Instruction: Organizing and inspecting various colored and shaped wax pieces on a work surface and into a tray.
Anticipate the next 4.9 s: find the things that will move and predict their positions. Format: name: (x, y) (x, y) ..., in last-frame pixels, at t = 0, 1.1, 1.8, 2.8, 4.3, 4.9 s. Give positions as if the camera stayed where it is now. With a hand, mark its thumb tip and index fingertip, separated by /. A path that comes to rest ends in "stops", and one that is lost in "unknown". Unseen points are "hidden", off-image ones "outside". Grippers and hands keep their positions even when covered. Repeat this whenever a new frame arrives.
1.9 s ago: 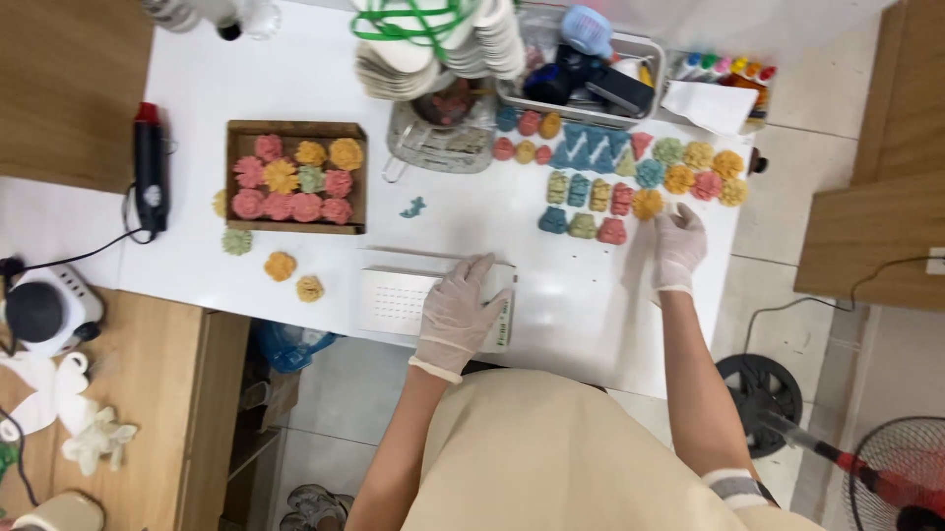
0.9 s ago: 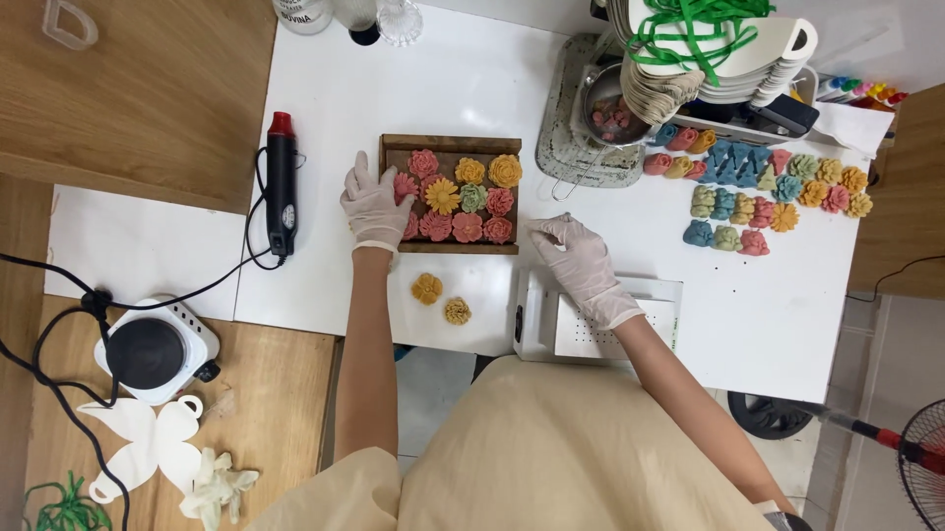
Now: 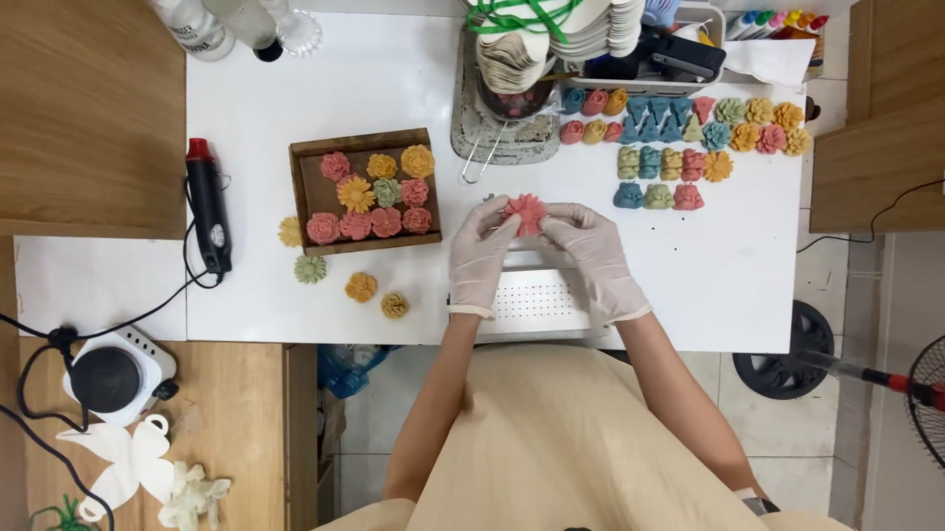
pink wax daisy: (524, 214) (727, 167) (735, 164) stops
orange-yellow wax daisy: (354, 193) (354, 193) (354, 193) (359, 190) (756, 167) (749, 164)
left hand: (518, 223)/(507, 200) (692, 244)/(673, 223) (697, 244)/(677, 222) (365, 196)/(326, 186) (690, 249)/(671, 223) (728, 256)/(703, 234)
right hand: (546, 223)/(541, 215) (747, 166)/(742, 165) (757, 167)/(755, 164) (509, 201)/(507, 193) (774, 171)/(767, 170) (763, 166)/(762, 164)

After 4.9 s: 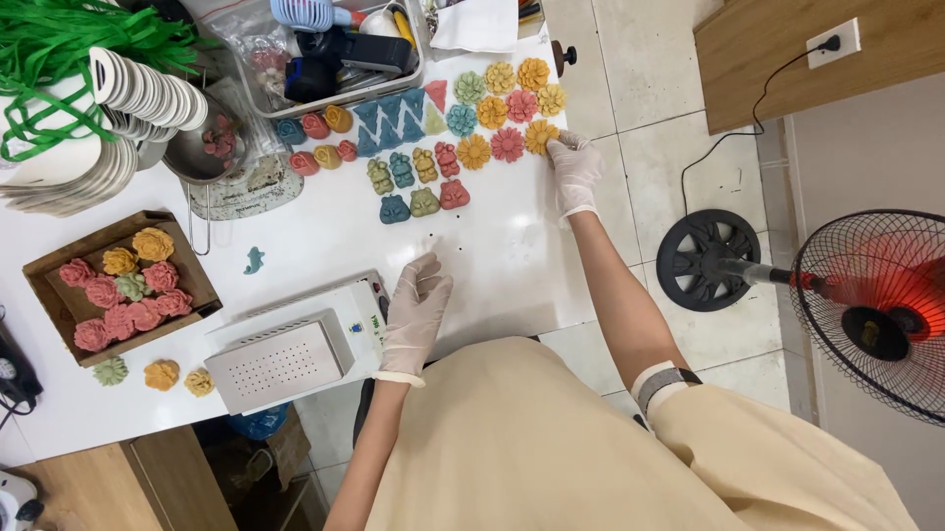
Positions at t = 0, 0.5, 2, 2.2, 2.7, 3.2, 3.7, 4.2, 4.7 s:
green wax daisy: (111, 370) (111, 370) (111, 370) (84, 363) (64, 376) (126, 339) (273, 265) (389, 250) (535, 206)
pale yellow wax daisy: (117, 301) (117, 301) (117, 301) (117, 301) (117, 301) (117, 301) (104, 314) (31, 359) (233, 295)
left hand: (448, 283)/(432, 258) (459, 283)/(445, 261) (82, 378)/(64, 371) (84, 367)/(45, 374) (66, 374)/(14, 382) (36, 378)/outside (68, 345)/(16, 327) (0, 383)/outside (231, 325)/(140, 305)
right hand: (551, 138)/(557, 132) (545, 148)/(547, 159) (255, 235)/(259, 238) (145, 287)/(153, 289) (66, 333)/(81, 326) (84, 352)/(97, 338) (250, 273)/(257, 261) (385, 261)/(385, 256) (545, 217)/(549, 214)

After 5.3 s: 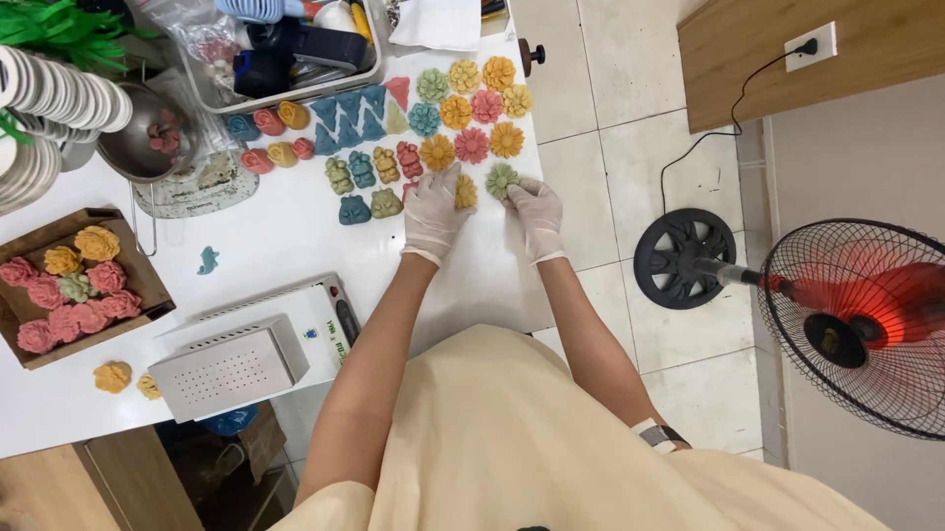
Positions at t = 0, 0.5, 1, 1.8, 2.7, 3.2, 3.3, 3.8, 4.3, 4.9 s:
pale yellow wax daisy: (464, 192) (463, 187) (466, 187) (473, 171) stops
left hand: (474, 211)/(454, 162) (472, 204)/(450, 174) (482, 212)/(467, 213) (468, 286)/(456, 281) (212, 364)/(209, 356) (53, 363)/(66, 351) (45, 365)/(64, 350) outside/(11, 379) (74, 387)/(32, 382) (42, 369)/(22, 363)
right hand: (511, 184)/(512, 180) (515, 183)/(518, 178) (519, 185)/(518, 179) (531, 173)/(535, 165) (469, 209)/(482, 197) (301, 242)/(311, 225) (257, 252)/(264, 232) (135, 293)/(136, 279) (106, 315)/(108, 308) (114, 310)/(117, 302)

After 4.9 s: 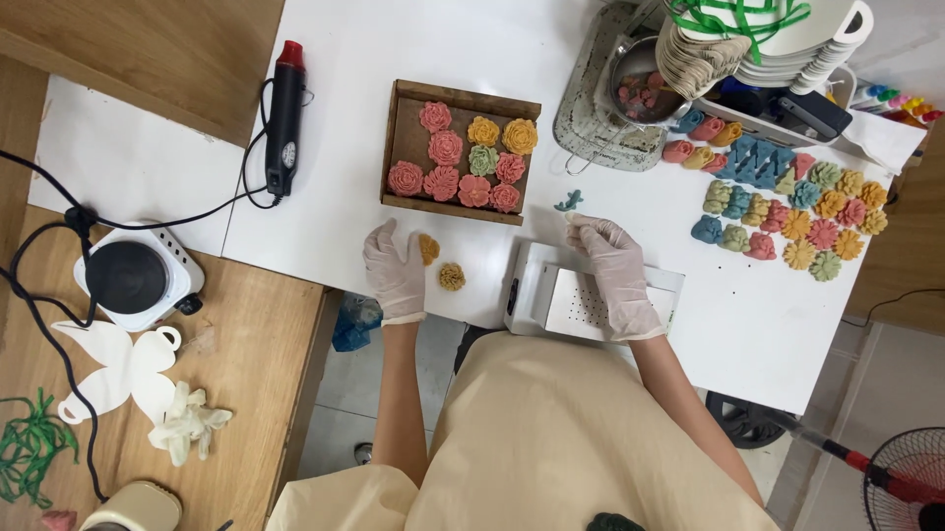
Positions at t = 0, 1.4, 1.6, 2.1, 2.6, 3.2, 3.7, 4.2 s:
green wax rose: (483, 159) (399, 125) (396, 113) (592, 245) (690, 275) (736, 196) (718, 176) (712, 172)
left hand: (418, 237)/(392, 221) (418, 138)/(384, 114) (421, 123)/(387, 103) (608, 266)/(594, 219) (683, 304)/(684, 241) (698, 237)/(687, 205) (700, 222)/(687, 196) (670, 239)/(655, 215)
right hand: (586, 228)/(574, 221) (581, 222)/(571, 218) (594, 219)/(584, 212) (611, 258)/(602, 242) (693, 277)/(681, 268) (724, 205)/(706, 199) (694, 189)/(684, 185) (697, 186)/(684, 181)

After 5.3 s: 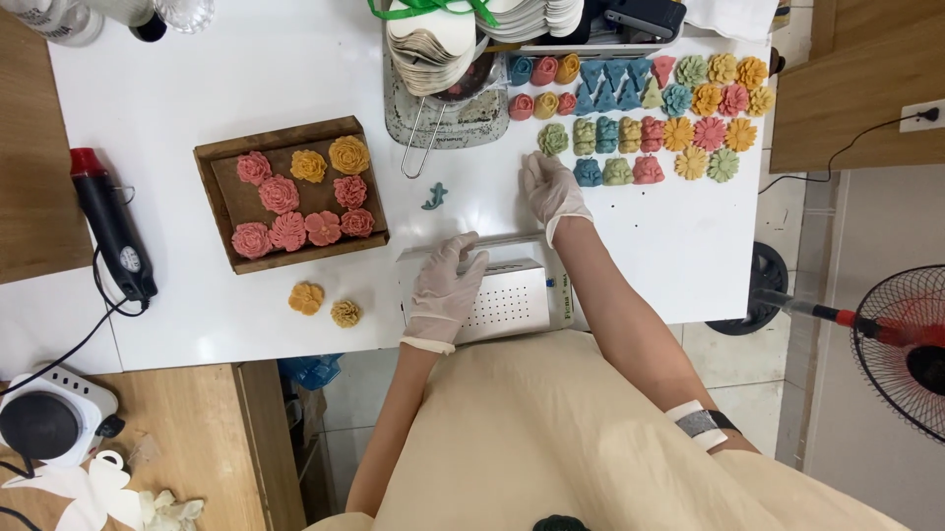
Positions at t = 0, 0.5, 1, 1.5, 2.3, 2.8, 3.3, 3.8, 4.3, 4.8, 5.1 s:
orange-yellow wax rose: (309, 165) (309, 165) (309, 165) (302, 151) (512, 147) (512, 141) (528, 133) stops
small yellow ruffled wax flower: (345, 313) (345, 313) (345, 313) (345, 313) (345, 313) (345, 313) (345, 313) (333, 308) (281, 297) (301, 177) (326, 178)
left hand: (484, 257)/(473, 238) (484, 256)/(474, 237) (294, 198)/(258, 184) (316, 166)/(274, 141) (518, 163)/(502, 125) (517, 155)/(500, 121) (409, 222)/(395, 208) (333, 301)/(288, 310) (276, 294)/(231, 291) (298, 194)/(248, 156) (324, 200)/(283, 156)
right hand: (545, 160)/(547, 148) (550, 160)/(551, 145) (556, 173)/(551, 162) (540, 191)/(532, 179) (573, 212)/(566, 201) (569, 207)/(563, 199) (534, 206)/(524, 195) (402, 219)/(397, 209) (353, 239)/(304, 208) (336, 224)/(324, 215) (340, 251)/(329, 218)

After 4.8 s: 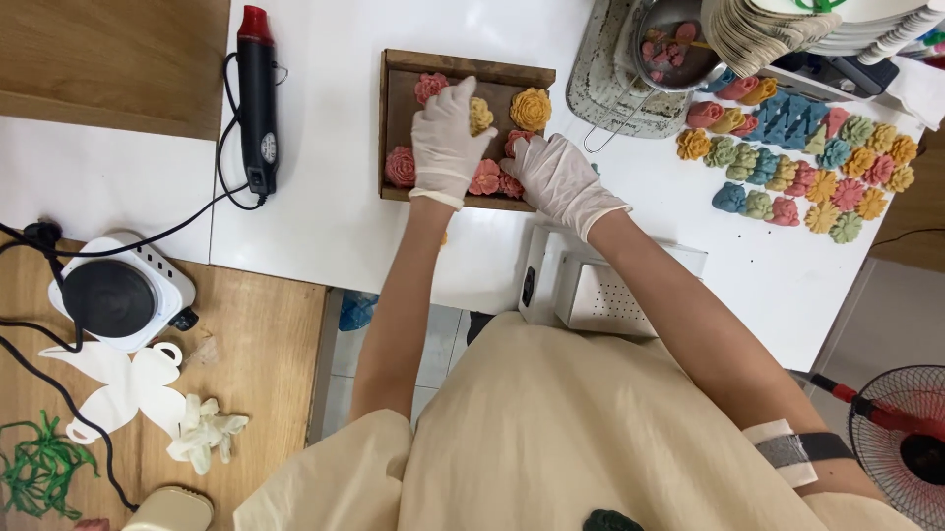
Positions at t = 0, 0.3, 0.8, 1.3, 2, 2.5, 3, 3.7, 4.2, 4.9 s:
small yellow ruffled wax flower: (478, 115) (501, 124) (491, 117) stops
pink ruffled wax flower: (511, 183) (548, 182) (730, 201) (764, 226) (731, 176) (748, 175) (751, 177) (728, 175) stops
pink wax rose: (431, 89) (431, 89) (439, 82) (422, 60) (699, 167) (691, 170) (705, 173) (699, 168) stops
left hand: (492, 131)/(465, 76) (509, 144)/(496, 88) (454, 96)/(410, 76) (444, 70)/(408, 67) (707, 190)/(693, 163) (684, 182)/(684, 149) (697, 183)/(697, 161) (540, 105)/(534, 104) (481, 120)/(468, 88) (480, 109)/(477, 100)
right hand: (524, 172)/(512, 160) (550, 199)/(546, 163) (717, 226)/(739, 193) (748, 246)/(779, 215) (734, 183)/(756, 165) (757, 192)/(779, 164) (758, 188)/(780, 165) (766, 219)/(785, 194) (746, 218)/(755, 195) (724, 211)/(730, 191)

